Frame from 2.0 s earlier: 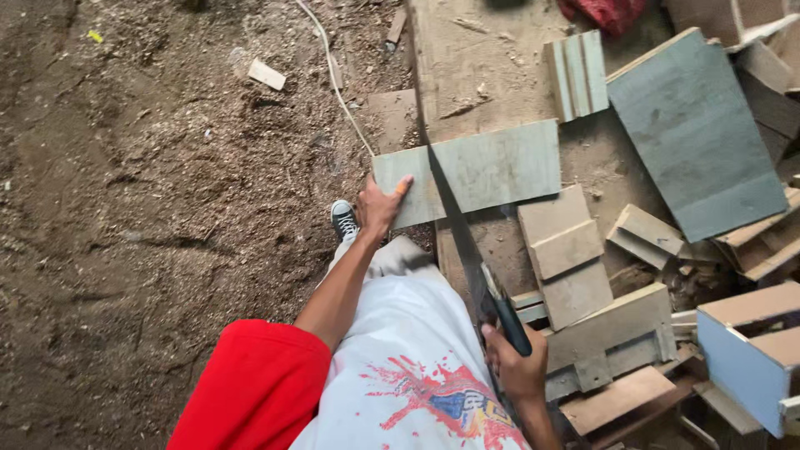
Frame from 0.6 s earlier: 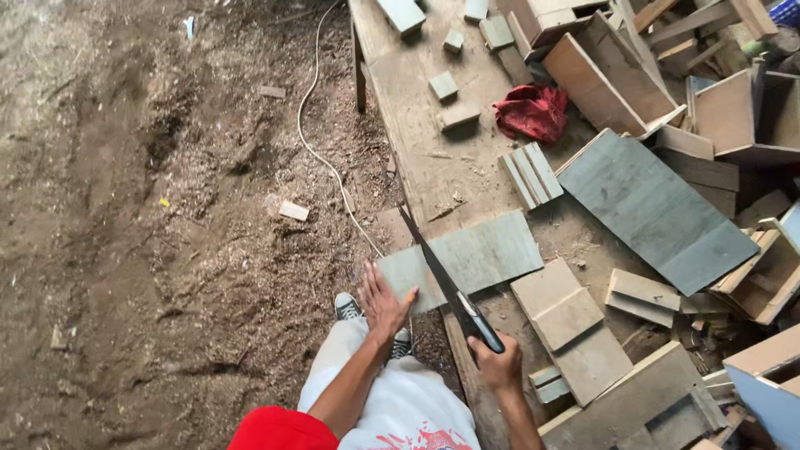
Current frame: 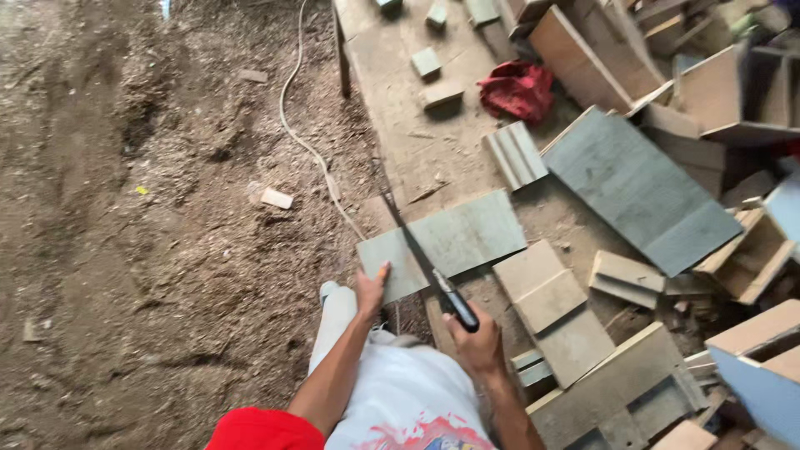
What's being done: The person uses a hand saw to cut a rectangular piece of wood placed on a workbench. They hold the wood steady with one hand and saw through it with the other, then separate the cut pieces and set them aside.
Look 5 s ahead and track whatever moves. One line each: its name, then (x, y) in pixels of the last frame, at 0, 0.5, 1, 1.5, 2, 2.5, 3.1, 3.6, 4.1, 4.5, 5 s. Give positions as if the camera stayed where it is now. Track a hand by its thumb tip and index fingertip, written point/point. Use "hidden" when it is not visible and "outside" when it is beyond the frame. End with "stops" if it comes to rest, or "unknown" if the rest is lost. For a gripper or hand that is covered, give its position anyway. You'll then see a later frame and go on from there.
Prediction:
hand saw with black handle: (429, 270) (467, 284) (460, 276) (431, 225) (458, 233) (463, 228) (454, 218) (428, 220) (427, 223) (457, 227) (435, 226)
long gray-green rectangular board: (442, 244) (459, 242) (453, 242) (464, 241) (452, 240) (452, 240) (455, 234) (455, 233) (453, 236) (448, 234) (453, 240)
left hand: (388, 261)/(375, 260) (405, 259)/(387, 264) (401, 255)/(384, 265) (406, 254)/(386, 262) (404, 253)/(381, 264) stops
right hand: (448, 314)/(456, 317) (494, 332)/(500, 318) (491, 315)/(498, 302) (429, 224)/(441, 217) (486, 219)/(495, 218) (488, 205)/(498, 205) (470, 197)/(476, 193) (435, 209)/(448, 204) (441, 209)/(454, 205) (500, 206)/(509, 204) (447, 201)/(458, 201)

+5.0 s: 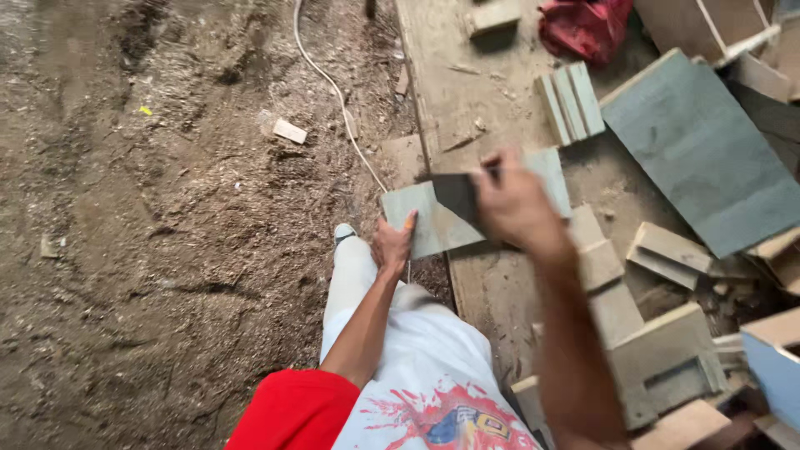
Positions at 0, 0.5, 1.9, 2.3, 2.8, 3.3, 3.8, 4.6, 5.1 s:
hand saw with black handle: (456, 196) (440, 183) (434, 187) (475, 195) (470, 190) (437, 178) stops
long gray-green rectangular board: (475, 204) (473, 197) (469, 197) (469, 199) (469, 197) (471, 188) (466, 192) stops
right hand: (476, 167)/(489, 167) (451, 171)/(469, 167) (444, 164)/(460, 159) (518, 163)/(535, 162) (513, 167)/(538, 170) (445, 158)/(467, 150) (442, 152)/(466, 141) (433, 153)/(452, 143) (449, 155)/(468, 142)

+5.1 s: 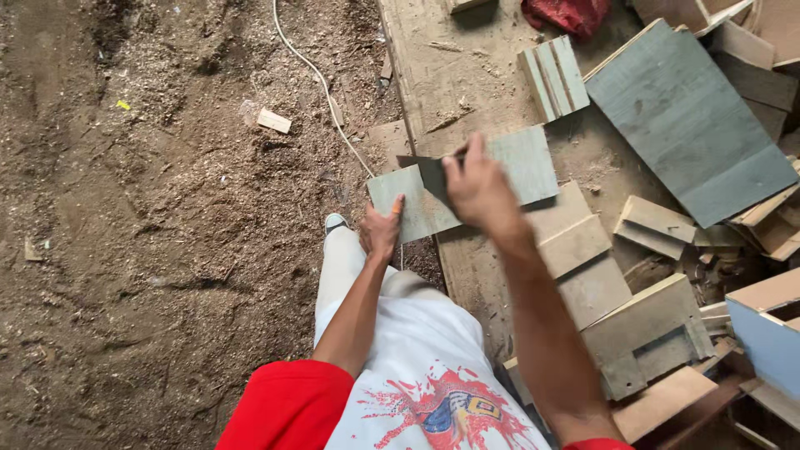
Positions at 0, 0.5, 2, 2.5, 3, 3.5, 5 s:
hand saw with black handle: (432, 176) (470, 178) (446, 182) (476, 184) (423, 170) (465, 215) (456, 177)
right hand: (449, 151)/(468, 137) (519, 143)/(538, 140) (470, 148)/(489, 143) (525, 147)/(552, 140) (428, 150)/(451, 140) (486, 186)/(498, 185) (482, 127)/(508, 125)

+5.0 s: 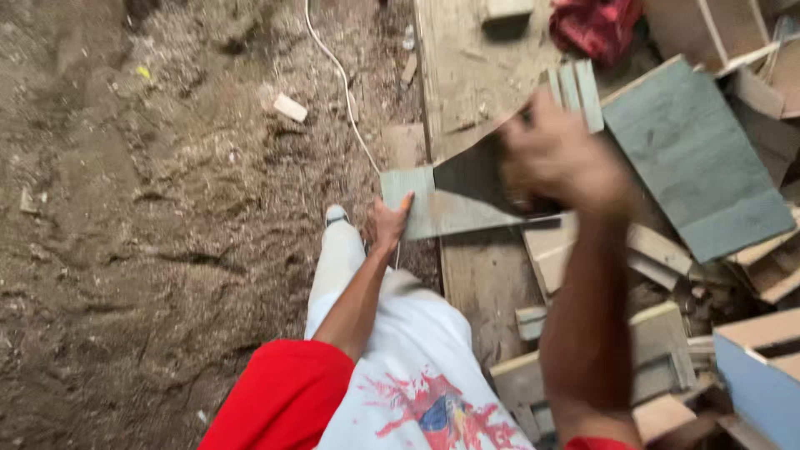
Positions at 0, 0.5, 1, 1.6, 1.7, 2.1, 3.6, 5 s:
hand saw with black handle: (475, 174) (444, 172) (443, 173) (478, 174) (462, 177) (463, 168) (492, 177) (462, 208)
long gray-green rectangular board: (470, 194) (471, 183) (470, 187) (470, 191) (472, 192) (472, 189) (474, 192) (476, 215)
left hand: (412, 192)/(382, 194) (408, 194)/(380, 199) (414, 192)/(385, 193) (412, 194)/(383, 197) (414, 196)/(383, 200) (413, 192)/(386, 198) (414, 196)/(385, 206) (408, 215)/(401, 212)
right hand: (506, 126)/(529, 128) (449, 134)/(475, 122) (451, 138)/(484, 112) (504, 133)/(526, 135) (472, 142)/(491, 137) (480, 120)/(499, 126) (544, 116)/(567, 116) (481, 199)/(494, 194)

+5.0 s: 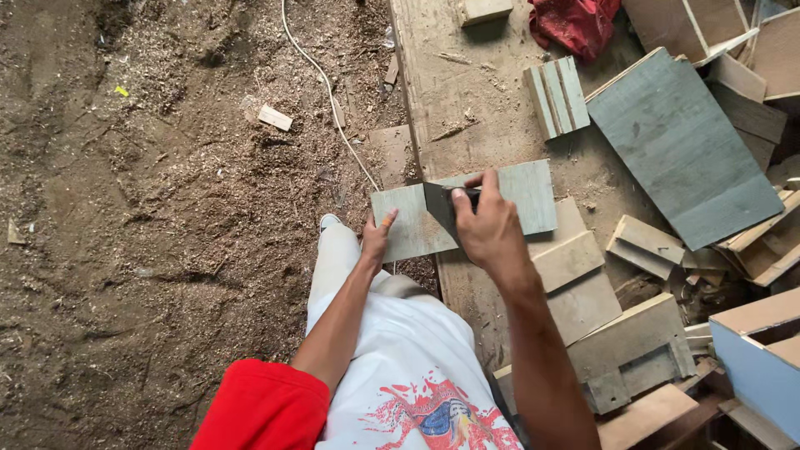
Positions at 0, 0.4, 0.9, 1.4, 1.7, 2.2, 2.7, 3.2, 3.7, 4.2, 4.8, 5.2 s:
hand saw with black handle: (441, 206) (436, 200) (428, 188) (463, 198) (428, 178) (423, 183) (439, 189) (455, 198) (429, 190) (426, 184) (431, 191) (442, 193)
long gray-green rectangular board: (464, 210) (466, 204) (466, 200) (459, 184) (462, 188) (462, 200) (465, 198) (459, 201) (459, 201) (460, 200) (464, 201) (469, 197)
left hand: (395, 212)/(389, 209) (410, 213)/(395, 207) stops
right hand: (460, 196)/(474, 190) (455, 206)/(465, 190) (436, 177)/(452, 159) (499, 193)/(515, 175) (431, 168)/(447, 151) (430, 171)/(447, 155) (454, 171)/(467, 165) (494, 185)/(511, 170) (443, 177)/(459, 162) (435, 175)/(451, 161) (441, 186)/(452, 178) (457, 193)/(460, 183)

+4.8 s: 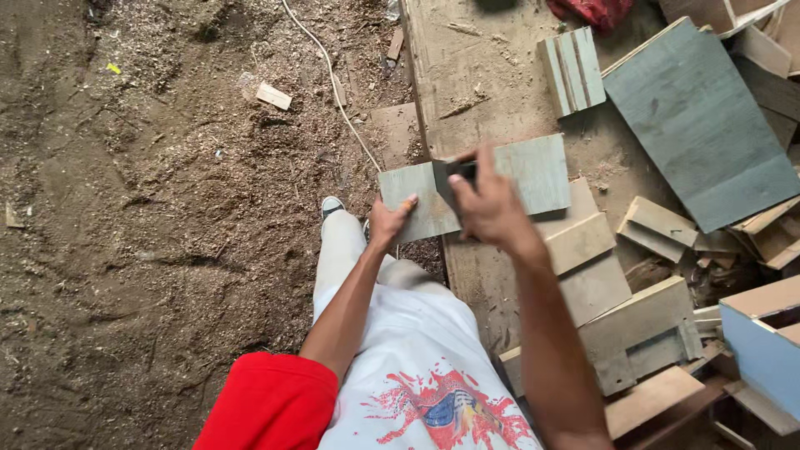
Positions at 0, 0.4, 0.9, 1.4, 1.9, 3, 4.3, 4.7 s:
hand saw with black handle: (444, 181) (456, 185) (446, 181) (441, 177) (444, 188) (613, 169) (585, 262) (593, 322)
long gray-green rectangular board: (475, 188) (480, 184) (470, 187) (474, 186) (466, 177) (517, 109) (546, 187) (576, 237)
left hand: (415, 199)/(395, 192) (415, 197)/(393, 190) (413, 197)/(400, 192) (412, 197)/(398, 191) (403, 191)/(400, 190) (438, 129)/(415, 118) (504, 119)/(503, 100) (556, 169)/(560, 144)
right hand: (454, 176)/(466, 167) (472, 186)/(476, 174) (468, 169)/(470, 170) (449, 157)/(456, 154) (471, 229)/(473, 220) (561, 279)/(580, 269) (468, 309)/(527, 302) (476, 335)/(528, 339)

